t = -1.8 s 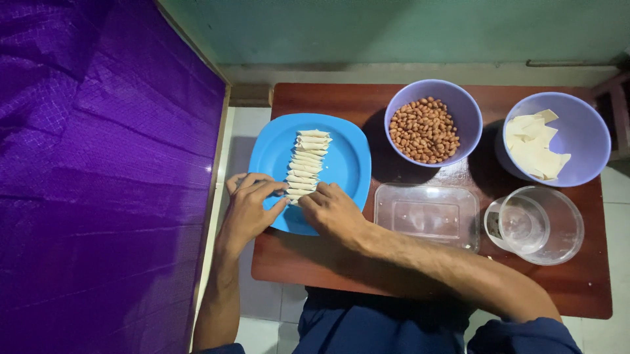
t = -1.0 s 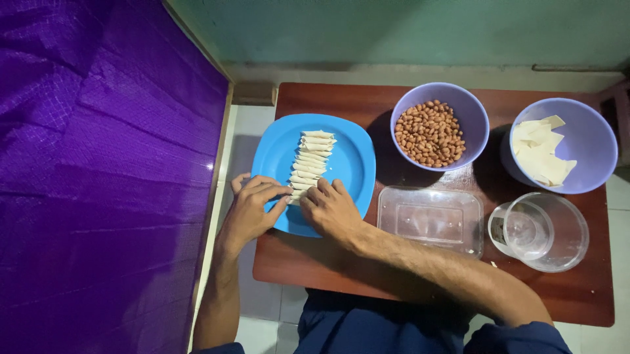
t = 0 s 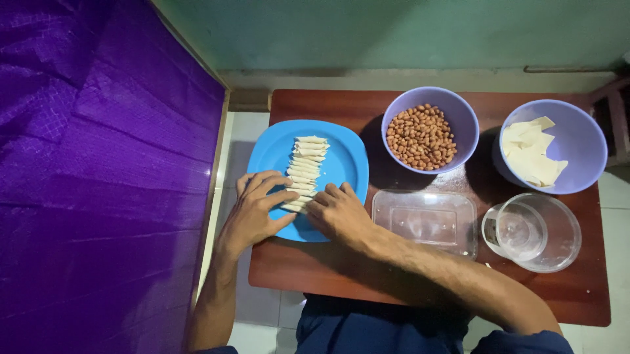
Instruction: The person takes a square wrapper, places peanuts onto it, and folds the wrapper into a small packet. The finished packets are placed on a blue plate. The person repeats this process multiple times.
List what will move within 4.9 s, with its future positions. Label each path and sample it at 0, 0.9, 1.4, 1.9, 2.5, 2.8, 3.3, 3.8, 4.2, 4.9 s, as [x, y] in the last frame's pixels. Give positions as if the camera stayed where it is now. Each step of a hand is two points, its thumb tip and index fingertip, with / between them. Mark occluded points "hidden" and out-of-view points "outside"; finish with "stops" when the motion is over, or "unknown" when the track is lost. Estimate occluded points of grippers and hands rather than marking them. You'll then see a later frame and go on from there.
left hand: [294, 212]/[296, 199] [296, 216]/[303, 186] [302, 217]/[308, 179] [327, 194]/[318, 145] [330, 196]/[324, 144] [332, 202]/[325, 142] [338, 201]/[337, 143] [416, 169]/[435, 141] [433, 165]/[454, 122] [420, 149]/[445, 129]
right hand: [309, 210]/[315, 211] [315, 212]/[317, 212] [333, 220]/[335, 219] [340, 225]/[343, 225] [365, 224]/[366, 220] [379, 227]/[379, 220] [419, 224]/[417, 218] [559, 153]/[549, 126] [527, 179]/[518, 128] [552, 155]/[551, 142]

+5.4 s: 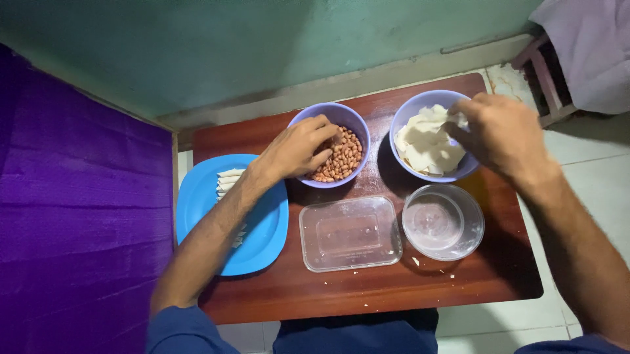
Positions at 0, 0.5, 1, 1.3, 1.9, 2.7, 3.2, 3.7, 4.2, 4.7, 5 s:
square white dough wrapper: hidden hidden hidden hidden [432, 132] [423, 122] [422, 117] [419, 124] [417, 128] [420, 122] [426, 129]
left hand: [326, 149]/[335, 143] [327, 153]/[333, 149] [347, 154]/[348, 148] [388, 153]/[385, 147] [437, 149]/[428, 140] [423, 133]/[418, 113] [417, 126]/[417, 115] [411, 131]/[409, 125] [411, 135]/[408, 131] [417, 129]/[413, 122] [431, 146]/[427, 139]
right hand: [445, 128]/[452, 114] [460, 137]/[447, 127] [441, 142]/[435, 126] [453, 133]/[449, 132] [439, 134]/[437, 130] [431, 129]/[426, 121] [459, 123]/[454, 119] [445, 132]/[435, 121] [428, 168]/[425, 148] [454, 130]/[446, 115] [468, 117]/[453, 102]

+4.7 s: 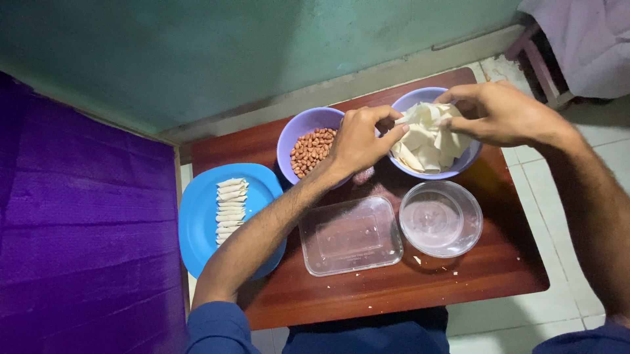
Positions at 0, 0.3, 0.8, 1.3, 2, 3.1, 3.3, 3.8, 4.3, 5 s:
square white dough wrapper: [408, 121] [416, 128] [428, 134] [428, 124] [450, 117] [413, 110] [415, 111] [452, 91] [416, 113] [407, 112]
left hand: [407, 128]/[402, 121] [421, 144]/[417, 137] [425, 126]/[424, 120] [411, 115]/[411, 114] [409, 123]/[401, 101] [400, 106]/[403, 86] [401, 106]/[405, 85] [408, 116]/[410, 93] [405, 107]/[402, 82] [393, 112]/[390, 85]
right hand: [443, 127]/[435, 112] [456, 113]/[440, 99] [443, 118]/[426, 118] [445, 127]/[438, 112] [458, 114]/[453, 100] [430, 132]/[415, 127] [431, 141]/[416, 133] [469, 95]/[461, 84] [440, 111]/[425, 104] [441, 120]/[438, 99]

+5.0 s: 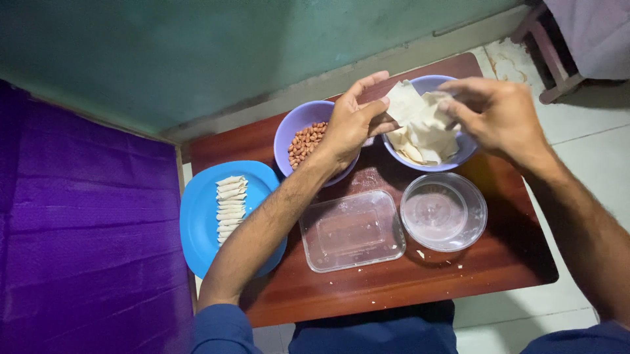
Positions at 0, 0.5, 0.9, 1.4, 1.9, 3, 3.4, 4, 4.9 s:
square white dough wrapper: [405, 102] [405, 105] [406, 105] [405, 104] [392, 118] [381, 163] [346, 182] [316, 246] [316, 241]
left hand: [390, 103]/[386, 75] [381, 81]/[390, 68] [392, 96]/[385, 75] [403, 118]/[391, 79] [394, 115]/[398, 107] [384, 185]/[383, 151] [337, 179]/[344, 194] [312, 246]/[317, 273] [290, 239]/[301, 257]
right hand: [441, 109]/[437, 88] [414, 121]/[400, 111] [423, 123]/[402, 112] [420, 133]/[405, 120] [441, 142]/[425, 123] [387, 142]/[391, 158] [359, 177]/[354, 171] [322, 222]/[315, 216] [331, 225]/[325, 217]

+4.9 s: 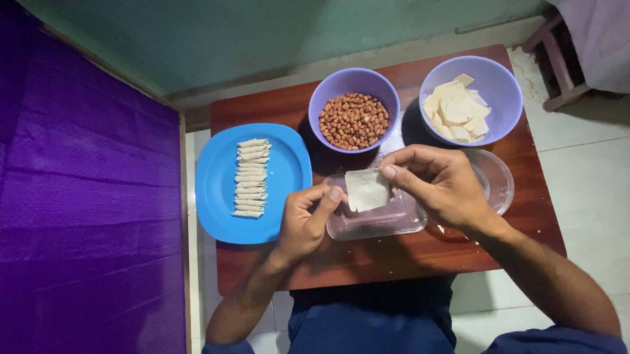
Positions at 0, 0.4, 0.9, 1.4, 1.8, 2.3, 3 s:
square white dough wrapper: [367, 190] [363, 194] [366, 209] [363, 211] [370, 202] [370, 199] [365, 194]
left hand: [341, 185]/[348, 206] [360, 210]/[363, 211] [364, 224]/[367, 224] [365, 224]/[356, 228] [387, 249]/[377, 210] [386, 245]/[372, 205] [386, 235]/[368, 200]
right hand: [386, 173]/[377, 167] [382, 175]/[372, 177] [377, 200]/[375, 200] [379, 183]/[377, 175] [379, 112]/[374, 111] [356, 107]/[372, 113] [361, 96]/[359, 96]

